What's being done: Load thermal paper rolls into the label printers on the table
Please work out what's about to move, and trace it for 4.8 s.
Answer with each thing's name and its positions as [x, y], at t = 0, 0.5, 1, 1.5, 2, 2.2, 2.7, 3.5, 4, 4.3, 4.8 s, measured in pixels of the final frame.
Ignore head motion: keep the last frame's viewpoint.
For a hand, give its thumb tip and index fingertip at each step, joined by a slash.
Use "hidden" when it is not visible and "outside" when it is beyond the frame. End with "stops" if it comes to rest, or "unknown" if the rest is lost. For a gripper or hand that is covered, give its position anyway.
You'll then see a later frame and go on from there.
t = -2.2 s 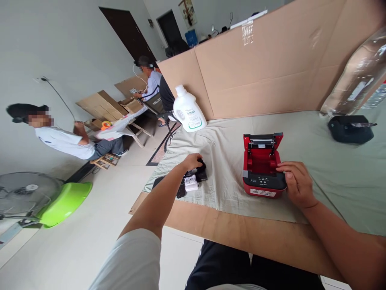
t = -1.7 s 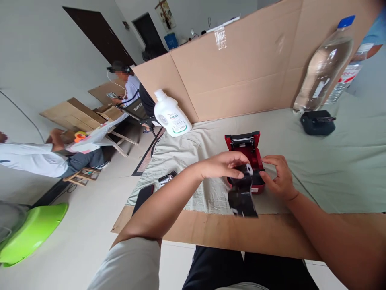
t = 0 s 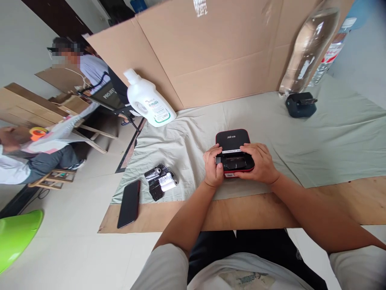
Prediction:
red and black label printer: [234, 155] [234, 154] [236, 153] [177, 123] [167, 126] stops
small black label printer: [300, 105] [300, 105] [300, 105] [300, 105] [300, 105] [300, 105] [300, 105] [252, 128] [217, 156] [223, 156] [225, 154]
left hand: [221, 164]/[222, 151] [213, 159]/[212, 147] [219, 156]/[221, 145] [164, 120]/[171, 120] [152, 124]/[153, 123] [176, 129]/[176, 127] [220, 153]/[222, 153] [226, 152]/[225, 146] [215, 148]/[210, 140] [218, 149]/[215, 140] [217, 153]/[218, 139]
right hand: [233, 173]/[238, 150] [253, 157]/[249, 142] [252, 148]/[247, 145] [237, 164]/[234, 157] [236, 165]/[233, 162] [236, 164]/[234, 162] [259, 131]/[257, 127] [252, 138]/[259, 120] [223, 156]/[229, 140] [222, 161]/[231, 137] [226, 157]/[232, 137]

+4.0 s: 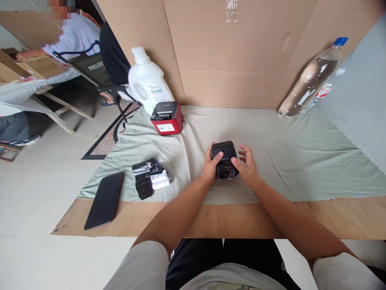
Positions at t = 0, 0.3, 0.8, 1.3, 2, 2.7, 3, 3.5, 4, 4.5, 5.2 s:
small black label printer: [224, 160] [229, 161] [231, 160] [233, 161] [232, 172] stops
black paper roll with long glossy tail: hidden hidden hidden hidden [231, 169] [231, 169] [231, 169] [234, 166] [233, 160] [204, 193] [157, 209]
left hand: [222, 151]/[215, 143] [225, 152]/[219, 144] [221, 157]/[222, 143] [223, 158]/[223, 145] [222, 154]/[221, 163] [221, 157]/[220, 157] [222, 157]/[220, 158] [223, 156]/[222, 159] [236, 160]/[234, 155] [205, 191]/[202, 185] [158, 185]/[151, 169]
right hand: [230, 161]/[235, 146] [228, 166]/[236, 144] [232, 162]/[236, 144] [237, 160]/[237, 144] [240, 152]/[242, 161] [231, 167]/[232, 163] [228, 170]/[230, 165] [231, 168]/[234, 165] [234, 162]/[236, 157] [221, 188]/[217, 177] [239, 159]/[237, 158]

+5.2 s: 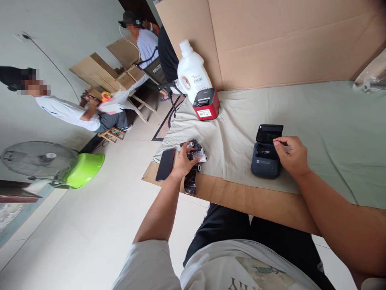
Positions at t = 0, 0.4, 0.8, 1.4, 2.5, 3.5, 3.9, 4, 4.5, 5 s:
small black label printer: [267, 157] [267, 157] [267, 157] [267, 157] [267, 157] [267, 159] [265, 160] [266, 160] [266, 158] [249, 145]
white paper roll with print: [199, 155] [226, 144] [269, 151] [271, 147] [269, 152] hidden hidden hidden hidden hidden
left hand: [197, 159]/[193, 146] [225, 142]/[225, 140] [260, 150]/[271, 148] [261, 148]/[271, 144] [268, 161]/[271, 159] [274, 177]/[271, 166] [261, 147]/[253, 146] [264, 147]/[257, 144] [267, 151]/[258, 140] [240, 137]/[236, 138]
right hand: [276, 142]/[273, 142] [281, 139]/[277, 138] [281, 139]/[277, 138] [281, 138]/[277, 138] [281, 138]/[277, 138] [271, 142]/[273, 140] [265, 149]/[270, 146] [265, 150]/[270, 144] [264, 154]/[265, 144] [259, 156]/[255, 143]

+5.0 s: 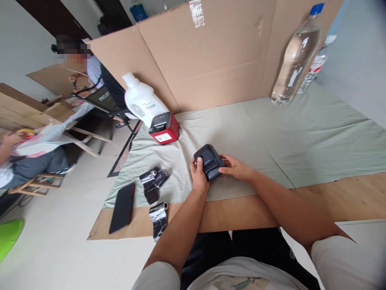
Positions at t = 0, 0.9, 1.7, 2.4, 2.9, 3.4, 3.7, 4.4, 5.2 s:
red and black label printer: [165, 129] [165, 129] [165, 127] [189, 128] [225, 157] [227, 160] stops
small black label printer: [209, 162] [288, 109] [291, 111] stops
left hand: [199, 156]/[198, 157] [220, 164]/[220, 164] [175, 122]/[162, 121] [193, 127]/[179, 121] [241, 173]/[221, 156] [213, 169]/[208, 158] [210, 170]/[208, 149] [210, 164]/[209, 147] [225, 160]/[228, 156]
right hand: [217, 171]/[214, 158] [293, 104]/[297, 104] [230, 167]/[229, 160] [231, 165]/[228, 155] [241, 155]/[238, 140] [233, 177]/[231, 159] [230, 179]/[230, 171] [234, 184]/[235, 159] [243, 169]/[237, 152]

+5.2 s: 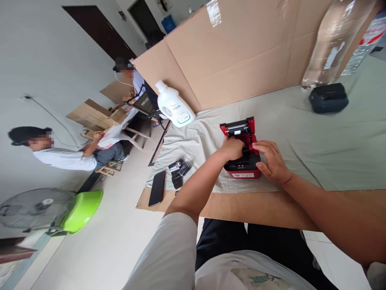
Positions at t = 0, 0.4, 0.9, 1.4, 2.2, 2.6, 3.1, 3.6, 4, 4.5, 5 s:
black paper roll with white core: [242, 151] [220, 148] [199, 149] [187, 150] stops
shiny black and white paper roll: [176, 166] [176, 166] [176, 166] [177, 166] [215, 164] [243, 151] [243, 153] [241, 153] hidden hidden hidden
left hand: [241, 155]/[244, 151] [219, 153]/[220, 143] unknown
right hand: [257, 163]/[252, 146] [257, 165]/[250, 148] [256, 164]/[249, 149] [255, 164]/[249, 149] [254, 164]/[248, 152] [244, 174]/[249, 159] [241, 175]/[233, 172] [246, 171]/[239, 167] [246, 171]/[239, 168] [239, 174]/[245, 150] [240, 174]/[245, 153]

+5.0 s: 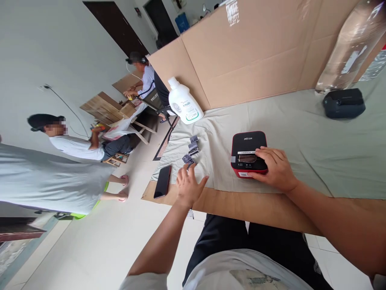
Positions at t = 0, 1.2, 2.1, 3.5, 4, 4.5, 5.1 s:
red and black label printer: [249, 155] [252, 153] [201, 119] stops
small black label printer: [344, 104] [344, 104] [344, 104] [268, 124] [244, 148] [248, 150] [250, 152]
left hand: [205, 176]/[196, 165] [237, 146]/[238, 139] [190, 113]/[189, 112] [244, 148]/[246, 142] [236, 144]/[239, 139] [238, 146]/[244, 141] [241, 147]/[245, 143]
right hand: [247, 173]/[253, 153] [270, 152]/[262, 146] [253, 165]/[251, 157] [265, 135]/[278, 115] [245, 149]/[256, 133] [247, 150]/[255, 136] [249, 152]/[258, 133]

